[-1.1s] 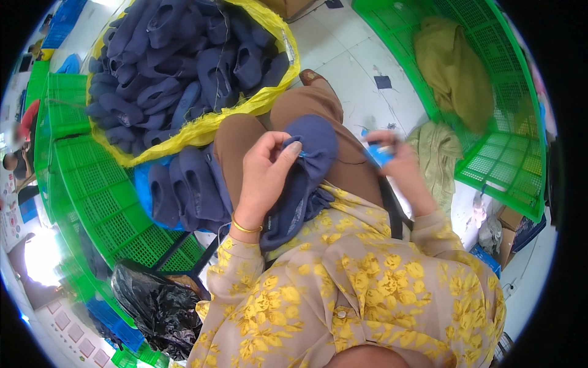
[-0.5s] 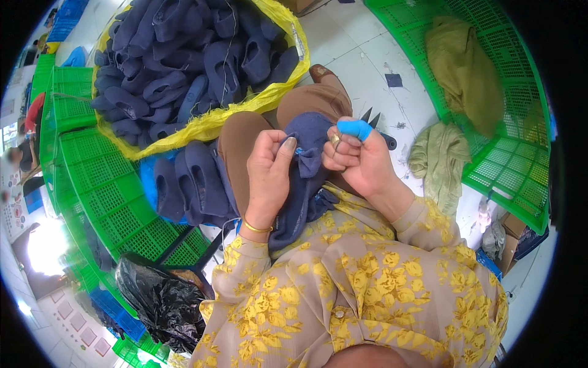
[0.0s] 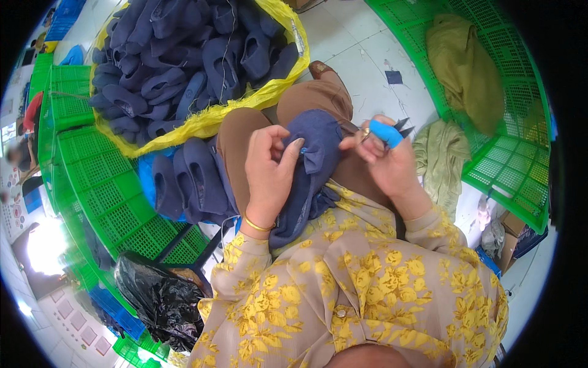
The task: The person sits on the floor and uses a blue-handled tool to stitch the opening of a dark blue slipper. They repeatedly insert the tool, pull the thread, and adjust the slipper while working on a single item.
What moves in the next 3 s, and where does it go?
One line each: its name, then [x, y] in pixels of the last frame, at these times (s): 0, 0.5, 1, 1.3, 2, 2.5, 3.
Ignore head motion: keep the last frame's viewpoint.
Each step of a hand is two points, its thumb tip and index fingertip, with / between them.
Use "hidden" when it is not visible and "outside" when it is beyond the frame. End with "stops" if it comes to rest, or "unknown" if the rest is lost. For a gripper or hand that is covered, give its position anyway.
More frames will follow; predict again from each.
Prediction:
small black thread snips: [397, 131] [364, 130] stops
sewing needle with dark thread: [349, 141] [333, 154] [325, 152] [319, 153] [314, 152] [311, 150] [311, 145]
left hand: [290, 139]/[286, 136] [299, 147]/[293, 143] [295, 144]/[295, 144] [292, 143]/[294, 142] [294, 143]/[301, 146] [293, 139]/[299, 146] [298, 141]/[303, 145]
right hand: [374, 125]/[373, 138] [344, 159]/[337, 153] [338, 164]/[334, 164] [329, 159]/[324, 157] [335, 160]/[315, 151] [332, 159]/[318, 147] [328, 158]/[322, 137]

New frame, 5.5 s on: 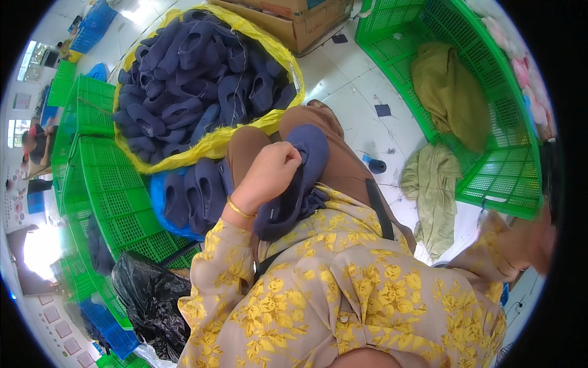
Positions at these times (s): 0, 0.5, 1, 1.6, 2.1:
dark blue slipper: [295, 182] [292, 183] [295, 178] [304, 179] [307, 179]
sewing needle with dark thread: hidden [304, 165] [399, 133] [433, 155] [440, 156]
left hand: [298, 160]/[296, 161] [292, 165]/[291, 168] [282, 159]/[285, 162] [300, 165]/[284, 168] [306, 163]/[295, 162]

